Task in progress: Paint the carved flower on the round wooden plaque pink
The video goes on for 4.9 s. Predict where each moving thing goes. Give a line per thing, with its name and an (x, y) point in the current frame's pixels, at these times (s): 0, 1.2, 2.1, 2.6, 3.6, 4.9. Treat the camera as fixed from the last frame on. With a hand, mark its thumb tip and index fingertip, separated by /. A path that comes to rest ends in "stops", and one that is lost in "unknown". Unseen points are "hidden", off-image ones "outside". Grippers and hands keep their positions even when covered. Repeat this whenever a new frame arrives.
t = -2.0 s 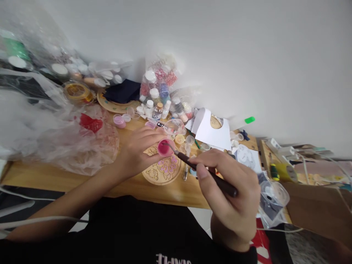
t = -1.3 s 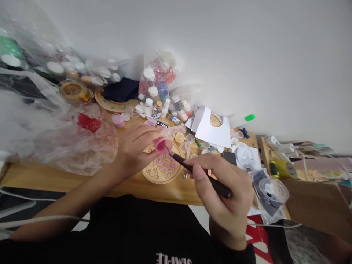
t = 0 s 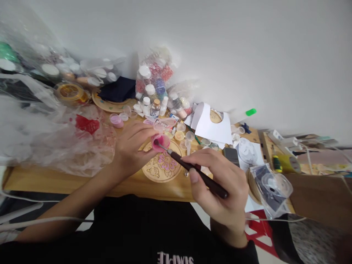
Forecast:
palette knife with dark wooden handle: (190, 169) (193, 156) (202, 164) (197, 159) (189, 151) (191, 153)
right hand: (190, 171)/(181, 169) (200, 156)/(194, 156) (200, 167)/(196, 163) (200, 161)/(194, 159) (195, 151)/(192, 150) (198, 153)/(195, 152)

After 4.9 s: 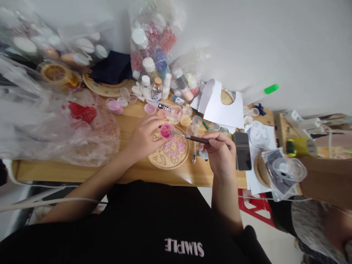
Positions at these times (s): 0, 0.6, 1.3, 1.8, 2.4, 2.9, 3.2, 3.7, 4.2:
small plastic pot of bright pink paint: (166, 131) (166, 133) (154, 121) (155, 122) (155, 122) (154, 123) (154, 123) (154, 123) (158, 125)
palette knife with dark wooden handle: (200, 140) (198, 142) (196, 145) (190, 145) (190, 146) (190, 147) (190, 147) (191, 148) (206, 146)
left hand: (171, 134)/(170, 127) (170, 133)/(171, 128) (160, 124)/(157, 117) (159, 126)/(157, 117) (159, 126)/(158, 118) (158, 126)/(158, 118) (158, 126)/(157, 118) (158, 126)/(158, 119) (160, 128)/(161, 121)
right hand: (208, 141)/(205, 139) (204, 142)/(201, 141) (203, 146)/(201, 145) (196, 145)/(193, 144) (194, 146)/(192, 146) (194, 147)/(191, 147) (195, 147)/(192, 147) (196, 147)/(194, 148) (213, 145)/(210, 145)

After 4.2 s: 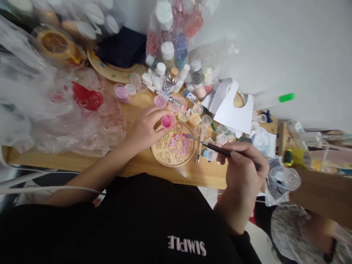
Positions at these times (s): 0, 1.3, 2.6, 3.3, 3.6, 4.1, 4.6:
palette knife with dark wooden handle: (220, 150) (202, 142) (210, 148) (201, 151) (200, 151) stops
right hand: (227, 151)/(225, 150) (206, 144)/(204, 144) (217, 148)/(215, 148) (206, 151)/(204, 151) (205, 152)/(204, 152) stops

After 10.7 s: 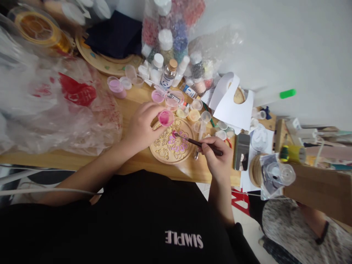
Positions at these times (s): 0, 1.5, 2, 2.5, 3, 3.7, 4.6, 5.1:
palette knife with dark wooden handle: (197, 144) (198, 146) (195, 140) (192, 140) (194, 151) (193, 149) (202, 148) (192, 137)
right hand: (202, 145)/(200, 145) (202, 147)/(199, 147) (195, 142)/(194, 141) (184, 136)/(183, 141) (191, 143)/(187, 148) (190, 142)/(187, 145) (203, 142)/(198, 146) (185, 130)/(186, 133)

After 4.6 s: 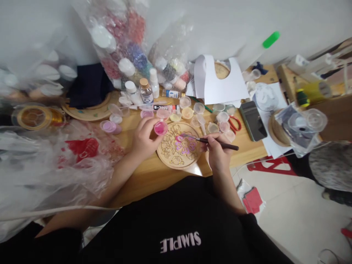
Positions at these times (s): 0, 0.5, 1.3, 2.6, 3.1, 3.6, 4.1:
palette knife with dark wooden handle: (208, 141) (193, 138) (190, 131) (195, 133) (206, 139) (202, 140) (203, 139)
right hand: (206, 135)/(204, 141) (183, 135)/(186, 136) (183, 127)/(186, 132) (190, 128)/(193, 134) (202, 133)/(205, 139) (196, 135)/(199, 140) (199, 134)/(201, 140)

